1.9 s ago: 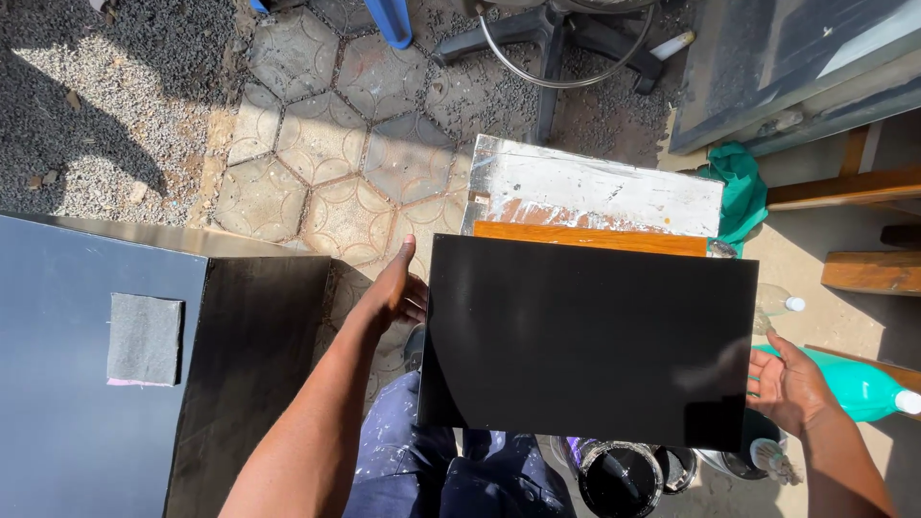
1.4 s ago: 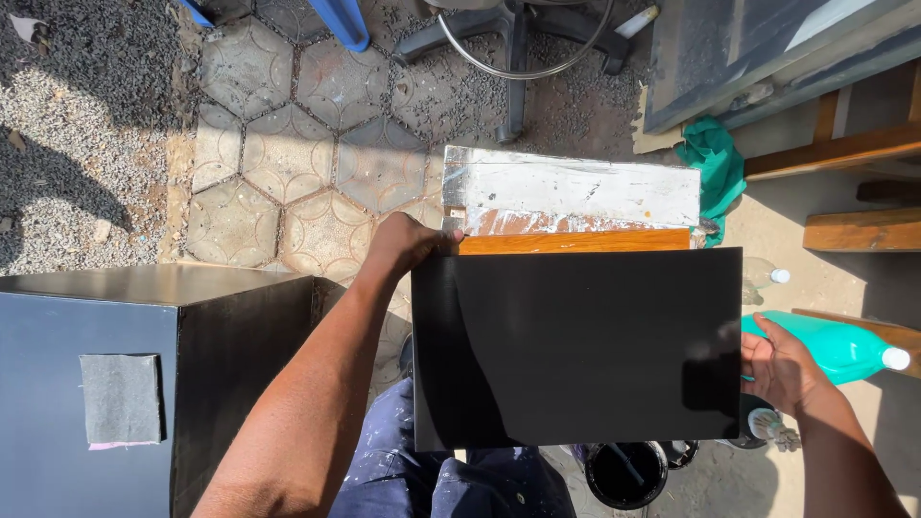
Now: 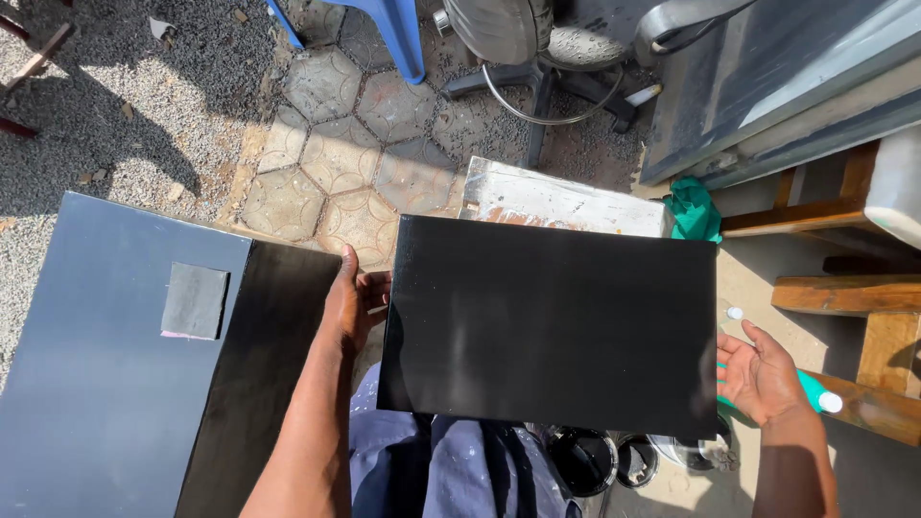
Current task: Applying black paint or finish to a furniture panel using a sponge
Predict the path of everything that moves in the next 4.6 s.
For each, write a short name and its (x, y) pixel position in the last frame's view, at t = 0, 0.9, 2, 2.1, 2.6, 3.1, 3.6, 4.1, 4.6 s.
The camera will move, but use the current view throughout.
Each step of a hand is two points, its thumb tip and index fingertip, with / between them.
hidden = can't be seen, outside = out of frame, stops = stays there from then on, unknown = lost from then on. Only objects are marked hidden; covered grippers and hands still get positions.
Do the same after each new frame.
glossy black rectangular panel: (551, 325) (373, 429) (225, 333) (281, 332) (507, 361) (550, 346) (565, 321) (571, 282) (571, 297)
left hand: (345, 246)/(396, 278) outside/(82, 417) outside outside/(51, 278) (218, 182)/(310, 234) (320, 169)/(380, 223) (362, 148)/(397, 203) (420, 119)/(437, 172) (413, 124)/(434, 188)
right hand: (741, 322)/(698, 338) (681, 340)/(636, 361) (517, 278)/(501, 301) (577, 299)/(542, 309) (782, 441)/(724, 435) (781, 435)/(734, 427) (778, 412)/(735, 402) (761, 386)/(715, 375) (759, 396)/(719, 390)

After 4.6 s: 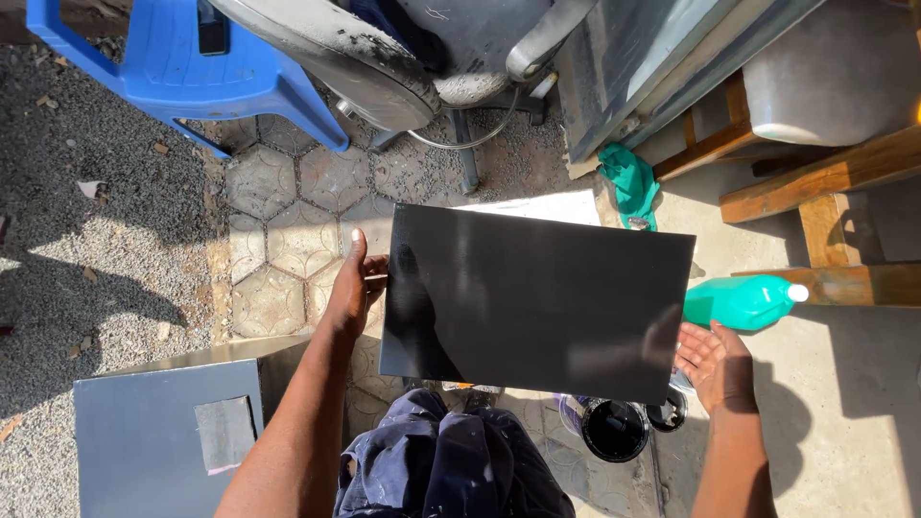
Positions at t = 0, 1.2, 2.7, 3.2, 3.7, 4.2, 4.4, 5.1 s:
glossy black rectangular panel: (535, 302) (506, 324) (278, 324) (98, 268) outside outside outside outside
left hand: (356, 227)/(393, 258) (339, 271)/(369, 293) outside/(74, 362) outside outside outside outside outside
right hand: (713, 321)/(684, 325) (673, 317)/(652, 325) (477, 254)/(477, 252) (260, 116)/(267, 130) (64, 12)/(85, 41) outside outside outside

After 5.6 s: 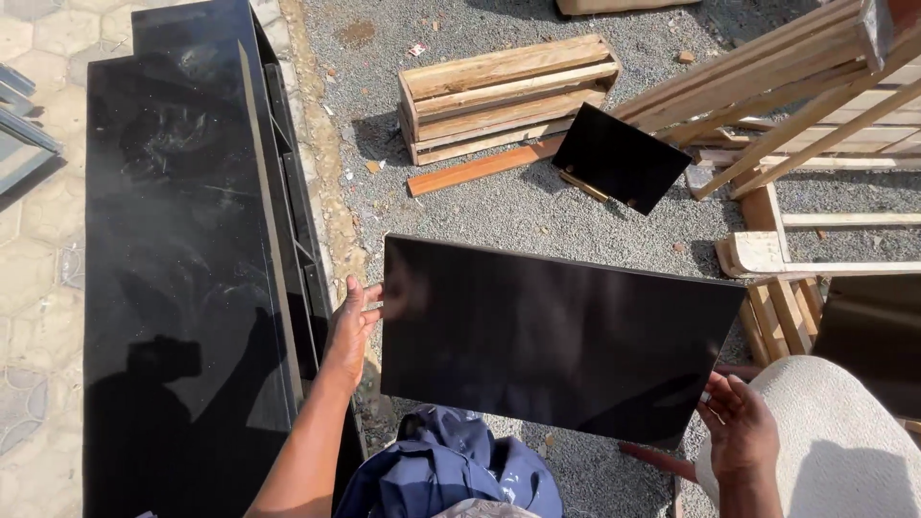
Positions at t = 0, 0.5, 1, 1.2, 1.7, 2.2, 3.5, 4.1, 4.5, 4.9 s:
glossy black rectangular panel: (551, 338) (499, 160) (479, 113) (468, 121) (452, 138) stops
left hand: (347, 285)/(381, 284) (357, 127)/(371, 149) (368, 117)/(382, 129) (375, 130)/(386, 137) (371, 150)/(381, 154) (377, 144)/(386, 150) (380, 138)/(388, 149) (380, 139)/(389, 151) (384, 136)/(392, 149) (383, 126)/(386, 132)
right hand: (732, 380)/(719, 379) (630, 178)/(623, 178) (573, 112)/(569, 113) (546, 118)/(544, 118) (515, 135)/(510, 136) (513, 134)/(509, 134) (521, 125)/(518, 125) (506, 107)/(503, 112) stops

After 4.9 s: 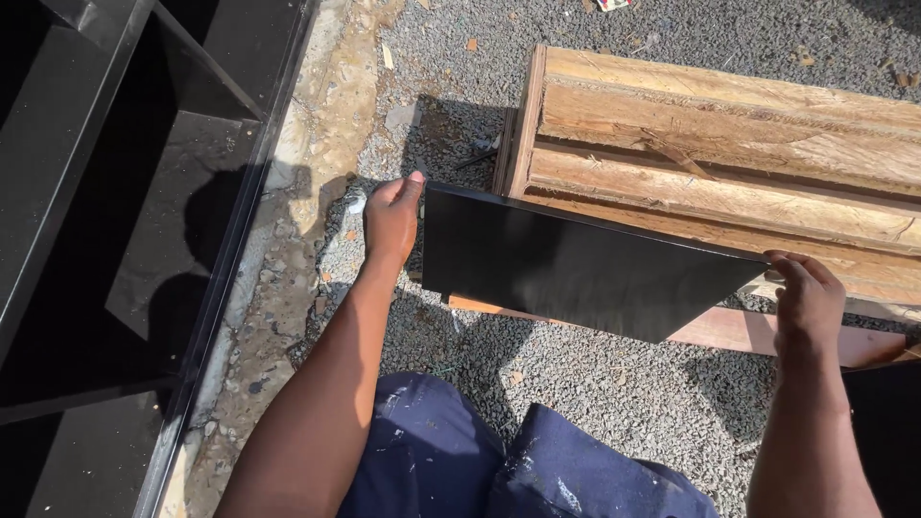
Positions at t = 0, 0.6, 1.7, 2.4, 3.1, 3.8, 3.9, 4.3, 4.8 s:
glossy black rectangular panel: (576, 260) (573, 265) (585, 304) (584, 306) (579, 309) (569, 329) (570, 328) (575, 300) (581, 253)
left hand: (418, 173)/(426, 182) (425, 187)/(420, 181) (426, 334)/(392, 287) (437, 347)/(390, 304) (432, 352)/(386, 314) (432, 377)/(380, 342) (433, 376)/(381, 341) (437, 319)/(389, 283) (446, 214)/(418, 187)
right hand: (777, 263)/(769, 256) (776, 271)/(772, 262) (750, 390)/(796, 356) (762, 397)/(804, 371) (745, 413)/(794, 392) (723, 446)/(772, 428) (726, 446)/(774, 427) (749, 396)/(784, 358) (790, 311)/(773, 262)

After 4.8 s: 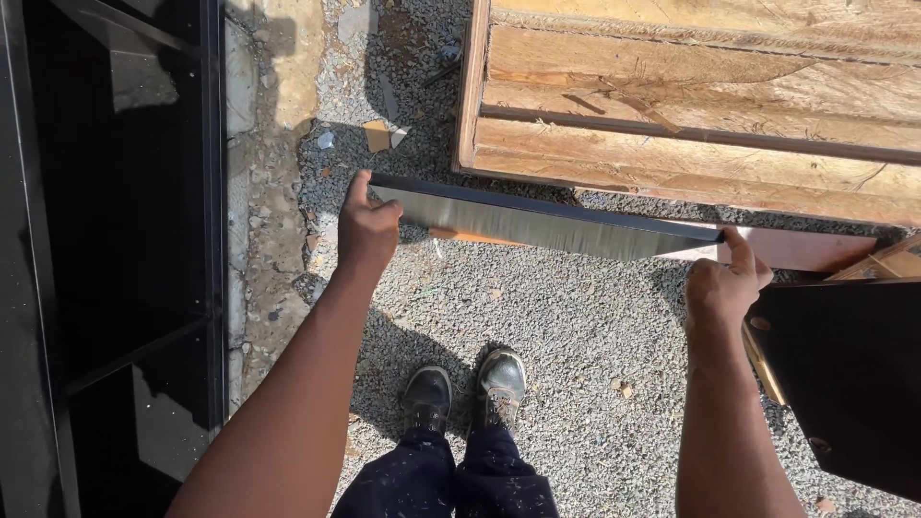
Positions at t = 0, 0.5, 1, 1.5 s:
left hand: (396, 207)/(368, 172) (398, 184)/(370, 146) (405, 189)/(371, 142) (421, 379)/(421, 370)
right hand: (716, 284)/(718, 230) (702, 257)/(723, 208) (707, 256)/(740, 205) (614, 437)/(652, 401)

